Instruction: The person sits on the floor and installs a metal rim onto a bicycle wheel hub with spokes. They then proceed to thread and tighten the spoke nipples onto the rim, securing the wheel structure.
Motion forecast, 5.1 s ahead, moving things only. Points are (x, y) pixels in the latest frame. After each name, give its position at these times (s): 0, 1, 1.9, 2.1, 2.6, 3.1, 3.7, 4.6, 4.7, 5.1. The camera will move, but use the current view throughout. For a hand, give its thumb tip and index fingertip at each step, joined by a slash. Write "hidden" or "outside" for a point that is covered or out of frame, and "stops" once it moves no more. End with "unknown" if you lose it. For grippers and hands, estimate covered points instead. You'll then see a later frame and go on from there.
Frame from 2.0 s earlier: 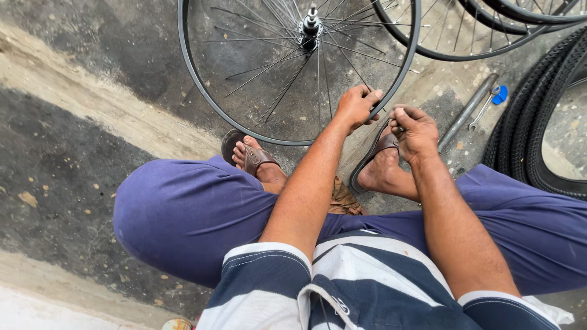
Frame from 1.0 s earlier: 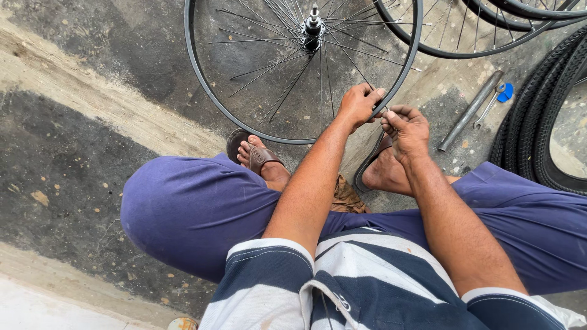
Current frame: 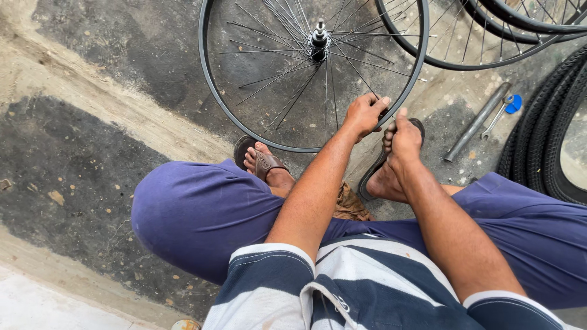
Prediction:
partly laced black bicycle wheel: (316, 46) (316, 47) (312, 50) (312, 48) (297, 42) (298, 56) (300, 55) (299, 51) (299, 56) (304, 55)
left hand: (389, 99)/(385, 109) (386, 100)/(385, 110) (325, 93)/(319, 93) (364, 79)/(352, 77) (326, 53)/(305, 39) (334, 86)/(329, 88) (273, 50)/(275, 53) (345, 105)/(350, 113) (356, 100)/(356, 108) (378, 99)/(379, 104)
right hand: (404, 112)/(394, 127) (407, 108)/(395, 124) (374, 112)/(382, 120) (373, 113)/(381, 118) (362, 116)/(376, 120) (381, 94)/(385, 97) (383, 97)/(388, 97) (379, 94)/(385, 93) (379, 93)/(386, 93) (418, 92)/(419, 84)

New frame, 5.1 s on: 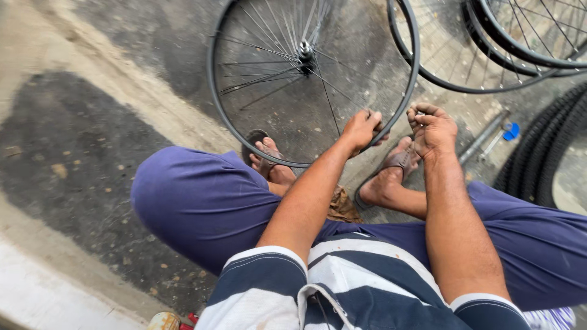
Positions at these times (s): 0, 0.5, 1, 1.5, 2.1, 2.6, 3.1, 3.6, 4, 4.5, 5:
left hand: (380, 113)/(380, 119) (391, 106)/(391, 115) (392, 100)/(389, 105) (393, 97)/(392, 105) (393, 104)/(390, 110) (390, 103)/(388, 110) (391, 105)/(388, 113) (390, 105)/(388, 112) (389, 105)/(387, 113) (387, 105)/(384, 111) (387, 104)/(388, 116)
right hand: (419, 112)/(421, 104) (423, 111)/(423, 108) (421, 111)/(424, 109) (413, 115)/(415, 110) (401, 117)/(403, 112) (398, 117)/(400, 111) (396, 119)/(399, 113) (396, 119)/(398, 114) (393, 122)/(395, 116) (403, 119)/(405, 115) (406, 112)/(406, 108)

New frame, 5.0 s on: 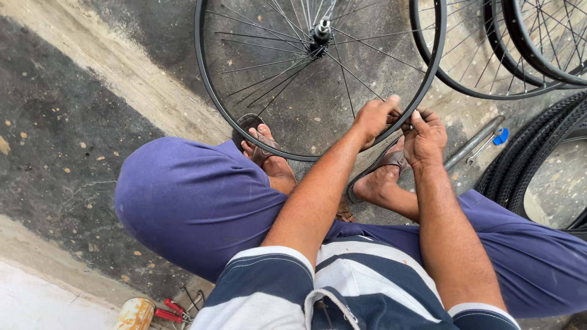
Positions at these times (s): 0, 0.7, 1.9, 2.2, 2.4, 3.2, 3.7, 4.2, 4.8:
partly laced black bicycle wheel: (320, 44) (315, 44) (315, 44) (314, 44) (315, 43) (314, 43) (315, 43) (314, 44) (307, 42)
left hand: (398, 101)/(396, 114) (395, 102)/(394, 109) (394, 103)/(392, 111) (393, 103)/(391, 111) (393, 102)/(391, 110) (396, 104)/(390, 110) (392, 100)/(393, 105) (388, 101)/(376, 100) (384, 107)/(379, 105)
right hand: (416, 112)/(417, 108) (409, 122)/(412, 117) (409, 113)/(403, 124) (408, 112)/(403, 124) (409, 113)/(403, 125) (408, 109)/(402, 122) (404, 113)/(398, 107) (399, 111)/(399, 105) (424, 115)/(424, 107)

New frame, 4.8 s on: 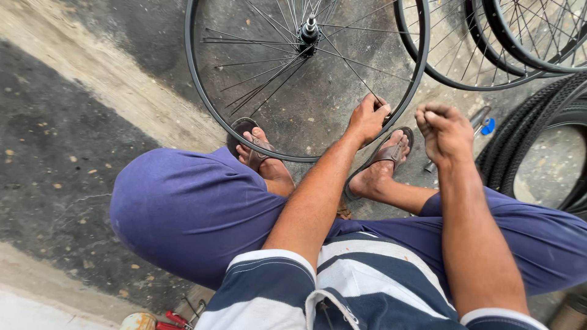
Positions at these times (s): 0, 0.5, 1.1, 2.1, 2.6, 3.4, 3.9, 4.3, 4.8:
left hand: (388, 107)/(383, 105) (399, 105)/(393, 101) (397, 105)/(391, 101) (389, 115)/(392, 99) (393, 122)/(389, 103) stops
right hand: (429, 113)/(429, 105) (421, 118)/(421, 117) (406, 120)/(411, 114) (393, 117)/(395, 111) (386, 122)/(390, 114) (387, 125)/(392, 114) (387, 126)/(392, 114) (387, 128)/(391, 116) (396, 123)/(395, 115)

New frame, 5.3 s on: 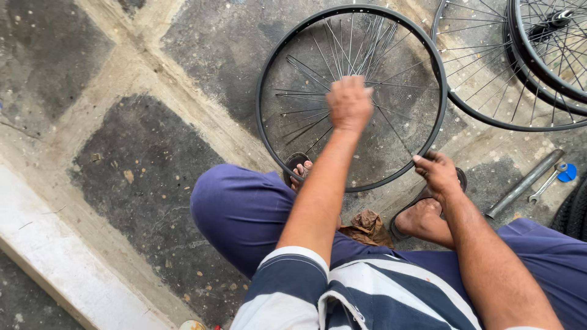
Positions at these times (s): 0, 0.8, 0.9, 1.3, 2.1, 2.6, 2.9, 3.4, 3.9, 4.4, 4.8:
partly laced black bicycle wheel: (351, 97) (362, 89) (364, 90) (360, 89) (360, 97) (373, 99) (357, 96) stops
left hand: (367, 91)/(362, 88) (380, 116)/(372, 120) (371, 105)/(366, 111) (331, 89)/(332, 89) (391, 129)/(389, 135) (413, 151)/(412, 154) (419, 142)/(417, 146) (429, 139)/(430, 148) stops
right hand: (416, 158)/(420, 154) (421, 140)/(426, 144) (425, 139)/(430, 143) (425, 133)/(430, 138) (428, 131)/(429, 136) (458, 126)/(457, 127) (468, 144)/(468, 137) (476, 141)/(476, 142) (459, 146)/(454, 143) (451, 150)/(449, 147) (447, 149)/(447, 144)

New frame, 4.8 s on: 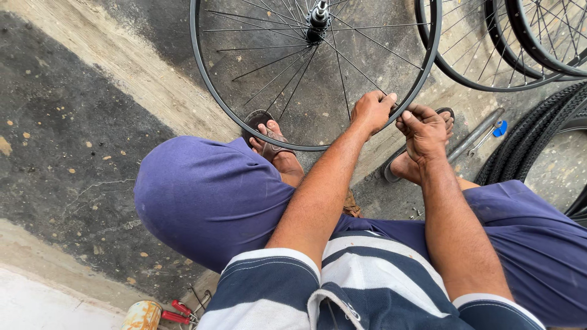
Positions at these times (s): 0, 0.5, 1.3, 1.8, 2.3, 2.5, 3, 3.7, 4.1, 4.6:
partly laced black bicycle wheel: (316, 32) (316, 32) (314, 32) (317, 29) (316, 26) (313, 28) (317, 21) (324, 24) (321, 27) (327, 25)
left hand: (394, 95)/(391, 107) (395, 95)/(392, 108) (397, 102)/(390, 102) (398, 99)/(391, 101) (397, 99)/(389, 101) (396, 97)/(387, 102) (391, 96)/(382, 102) (396, 97)/(389, 102) (391, 99)/(381, 103) (377, 93)/(376, 73)
right hand: (408, 112)/(408, 106) (401, 114)/(404, 109) (401, 112)/(404, 106) (400, 113)/(403, 106) (411, 110)/(410, 102) (406, 110)/(406, 103) (395, 110)/(393, 104) (397, 111)/(395, 105) (397, 111)/(394, 106) (407, 102)/(405, 96)

